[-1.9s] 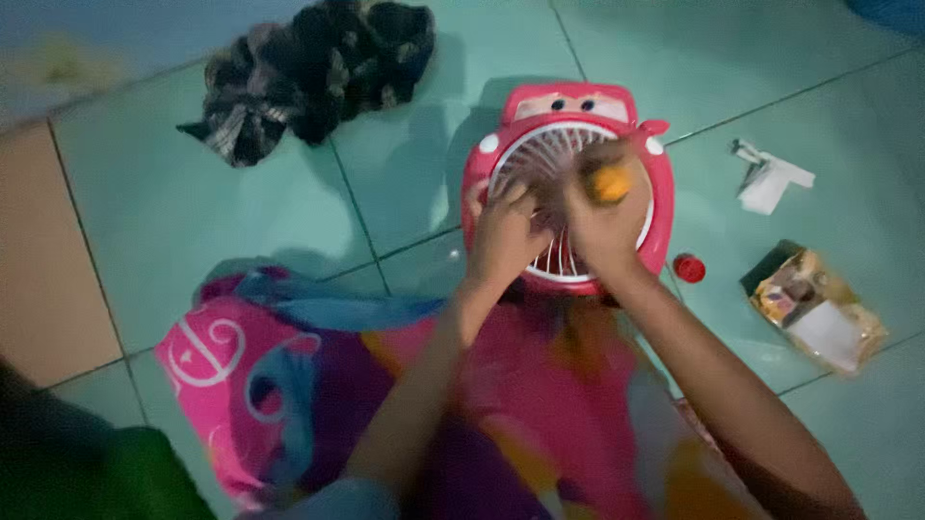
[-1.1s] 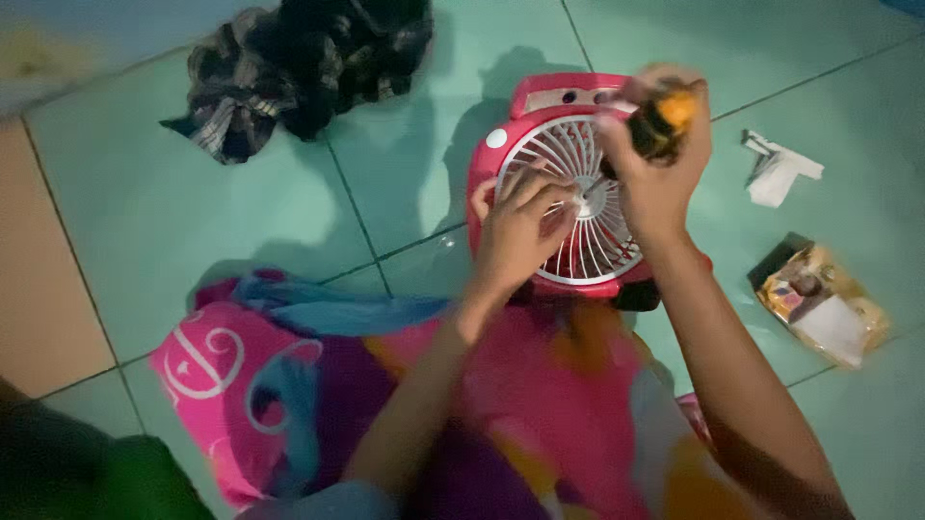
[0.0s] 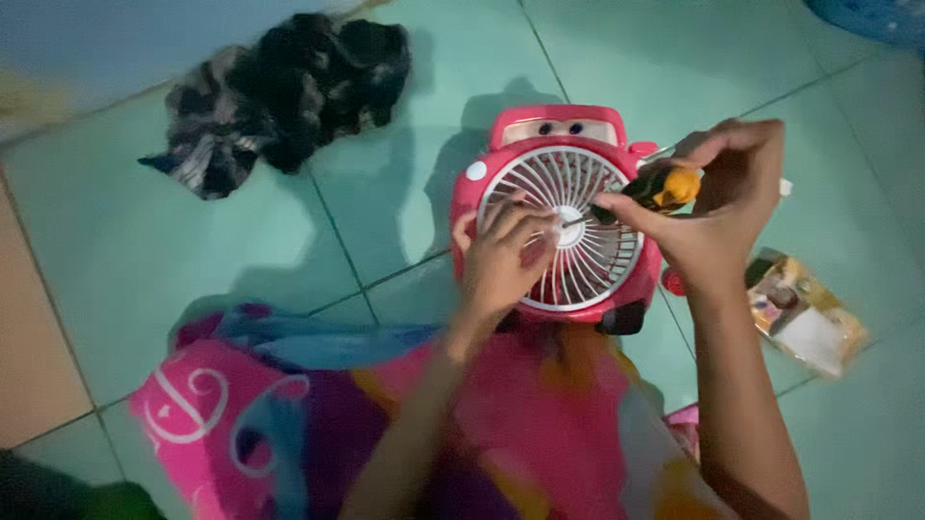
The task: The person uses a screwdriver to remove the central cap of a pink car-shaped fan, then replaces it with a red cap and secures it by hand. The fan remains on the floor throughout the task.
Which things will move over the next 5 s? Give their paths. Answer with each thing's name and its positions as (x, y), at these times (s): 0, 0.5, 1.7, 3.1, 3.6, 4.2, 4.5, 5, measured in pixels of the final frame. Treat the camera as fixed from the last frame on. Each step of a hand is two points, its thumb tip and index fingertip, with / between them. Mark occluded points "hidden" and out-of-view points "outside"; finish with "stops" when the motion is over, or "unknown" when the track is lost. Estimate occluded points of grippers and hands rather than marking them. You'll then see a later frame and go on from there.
black and orange screwdriver: (647, 195) (601, 236) (637, 221) (641, 200) (608, 206) (605, 195) (594, 196) (593, 174)
left hand: (556, 240)/(554, 220) (548, 249)/(545, 215) (557, 239)/(555, 222) (557, 237)/(555, 220) (555, 248)/(557, 217) (568, 321)/(557, 295) (601, 219)/(584, 189) (580, 213)/(580, 215)
right hand: (607, 187)/(694, 141) (559, 229)/(591, 213) (678, 211)/(633, 201) (669, 193)/(652, 165) (582, 191)/(612, 164) (587, 219)/(595, 164) (697, 228)/(713, 203) (583, 303)/(580, 296)

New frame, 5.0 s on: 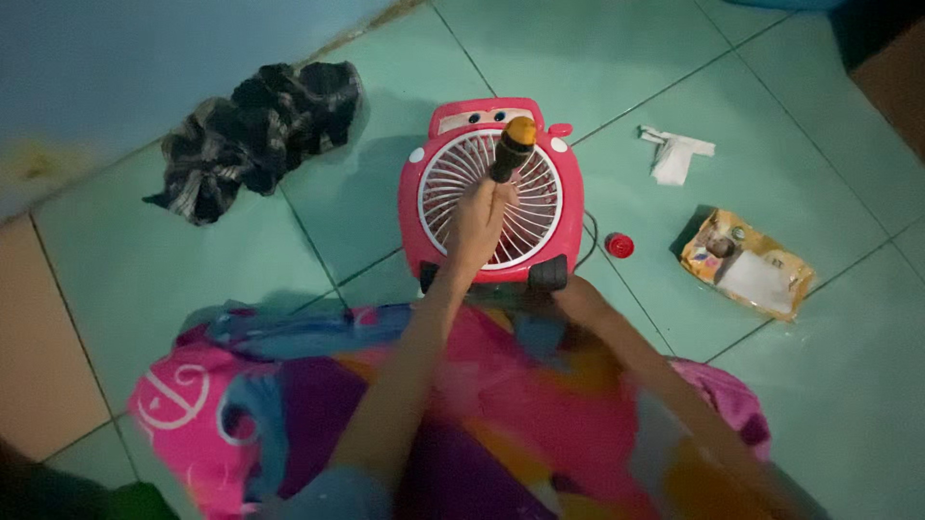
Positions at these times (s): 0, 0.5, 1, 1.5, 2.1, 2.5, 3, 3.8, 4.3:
black and orange screwdriver: (509, 155) (506, 152) (500, 149) (508, 180) (537, 178) (521, 155) (538, 148) (537, 154) (506, 147)
pink car-shaped fan: (490, 195) (490, 195) (490, 195) (490, 195) (490, 195) (493, 186) (509, 195) (513, 202) (504, 204)
gray power cord with plug: (593, 237) (596, 251) (673, 226) (663, 57) (585, 92) stops
left hand: (504, 189)/(507, 192) (498, 190)/(503, 183) (496, 188)/(495, 191) (504, 194)/(501, 191) (521, 200)/(514, 202) (503, 198)/(466, 148) (449, 192)/(436, 160) (439, 205)/(420, 168) (434, 203)/(413, 184)
right hand: (544, 286)/(543, 282) (566, 306)/(553, 287) (691, 238)/(691, 246) (687, 21)/(701, 3) (554, 188)/(572, 97) (515, 173)/(533, 133) (518, 133)/(520, 120) (512, 131)/(525, 119) (524, 130)/(512, 119)

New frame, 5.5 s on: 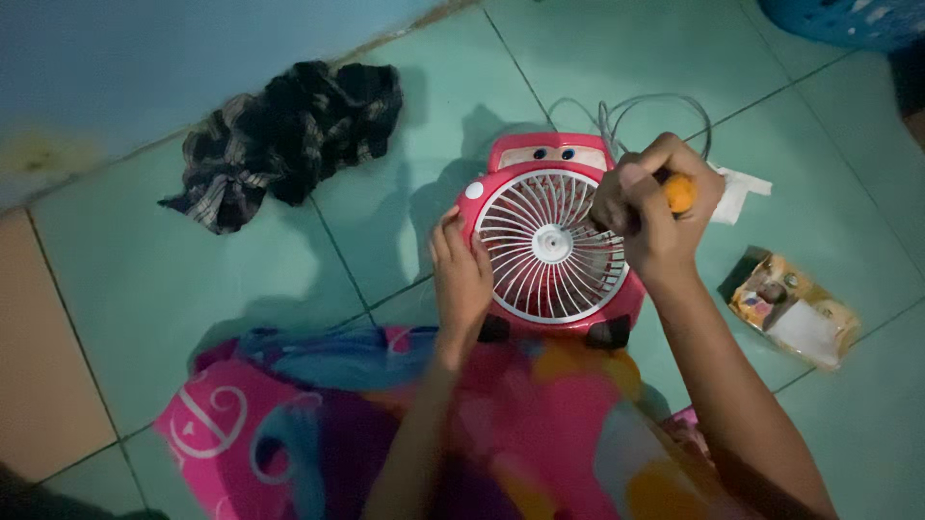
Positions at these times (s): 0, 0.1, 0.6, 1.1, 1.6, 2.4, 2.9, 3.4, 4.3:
black and orange screwdriver: (636, 207) (607, 214) (592, 192) (609, 219) (604, 213) (599, 243) (591, 244) (577, 251) (593, 233)
right hand: (627, 173)/(641, 190) (600, 179)/(616, 194) (638, 175)/(589, 158) (571, 204)/(629, 157) (638, 215)/(603, 189) (614, 262)/(557, 245) (631, 265)/(583, 217) (612, 272)/(612, 264) (590, 231)/(639, 189)

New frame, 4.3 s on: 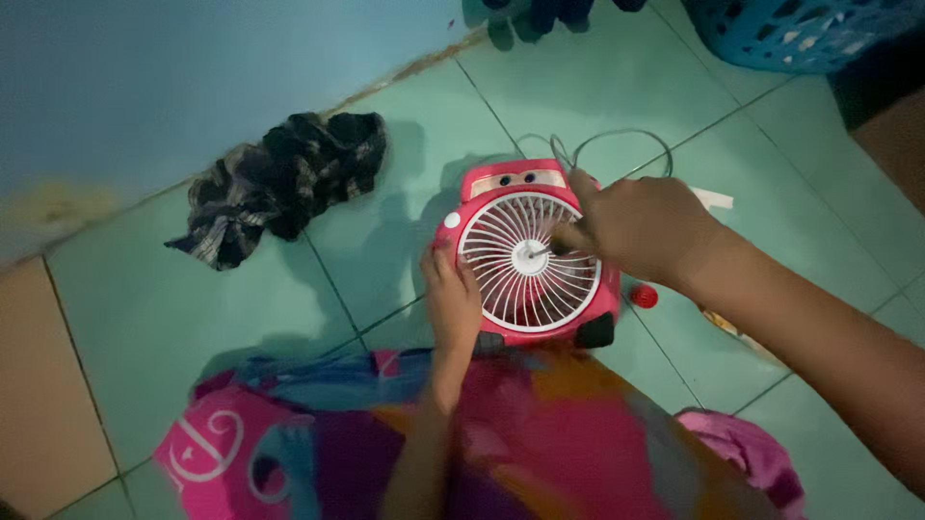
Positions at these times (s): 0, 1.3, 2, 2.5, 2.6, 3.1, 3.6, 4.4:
left hand: (461, 259)/(443, 239) (460, 260)/(441, 235) (462, 260)/(435, 234) (462, 261)/(432, 237) (461, 262)/(427, 239) (464, 262)/(433, 239) (463, 266)/(430, 243) (462, 265)/(420, 249)
right hand: (560, 239)/(599, 201) (557, 245)/(575, 180) (569, 238)/(578, 202) (575, 250)/(579, 203) (565, 252)/(577, 207) (598, 251)/(583, 192) (566, 237)/(616, 212) (566, 249)/(578, 197)

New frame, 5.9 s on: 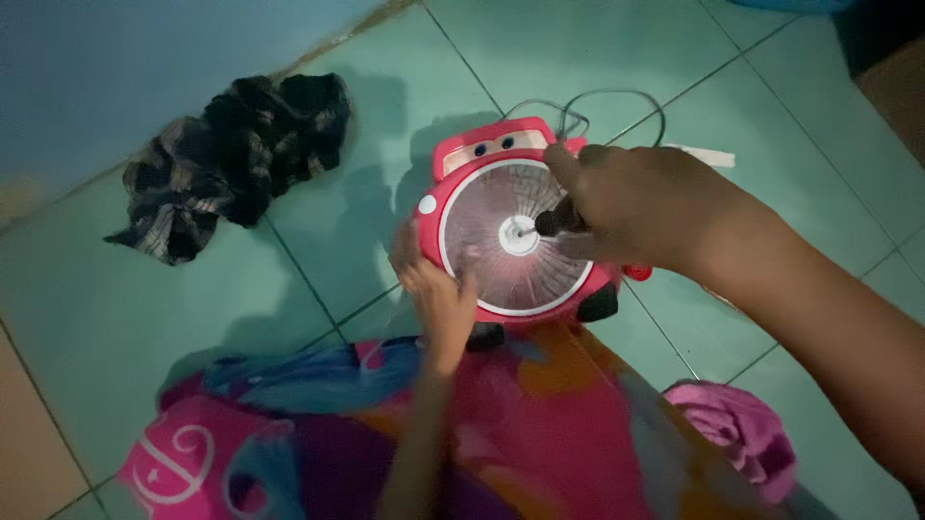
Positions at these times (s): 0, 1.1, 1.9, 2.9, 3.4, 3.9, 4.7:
black and orange screwdriver: (556, 221) (560, 220) (655, 183) (690, 229) (668, 240) stops
small red cap: (637, 270) (637, 270) (637, 270) (637, 270) (637, 270) (639, 264) (681, 316)
left hand: (476, 249)/(410, 219) (482, 250)/(441, 214) (475, 262)/(482, 223) (537, 262)/(500, 216) (538, 266)/(494, 216) (538, 268)/(500, 219) (590, 243)/(654, 224)
right hand: (570, 245)/(575, 180) (603, 216)/(605, 187) (681, 180)/(710, 217) (674, 248)/(715, 240) (631, 279)/(658, 243) (629, 278)/(641, 250) (665, 353)/(698, 291)

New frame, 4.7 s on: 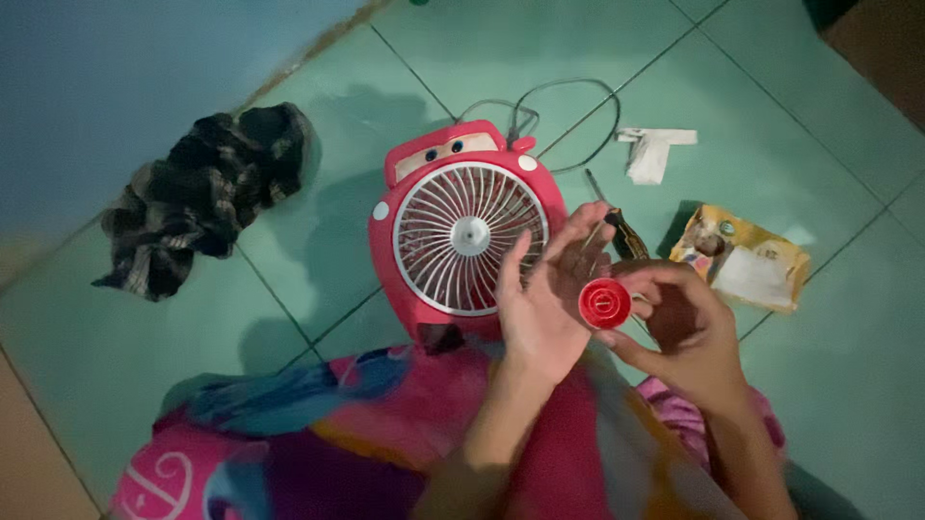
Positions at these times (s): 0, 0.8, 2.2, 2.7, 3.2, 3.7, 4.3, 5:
small red cap: (604, 303) (555, 338) (646, 300) (577, 340) (660, 289) (610, 322) (585, 312) (605, 296)
left hand: (524, 239)/(587, 213) (517, 252)/(582, 217) (511, 255)/(567, 215) (499, 261)/(561, 215) (509, 255)/(565, 213) (495, 253)/(543, 215) (527, 267)/(583, 236) (600, 305)/(582, 264)
right hand: (605, 340)/(627, 275) (574, 374)/(549, 321) (641, 320)/(637, 279) (572, 373)/(579, 313) (644, 328)/(666, 283) (588, 345)/(618, 292) (609, 305)/(591, 293) (629, 286)/(622, 262)

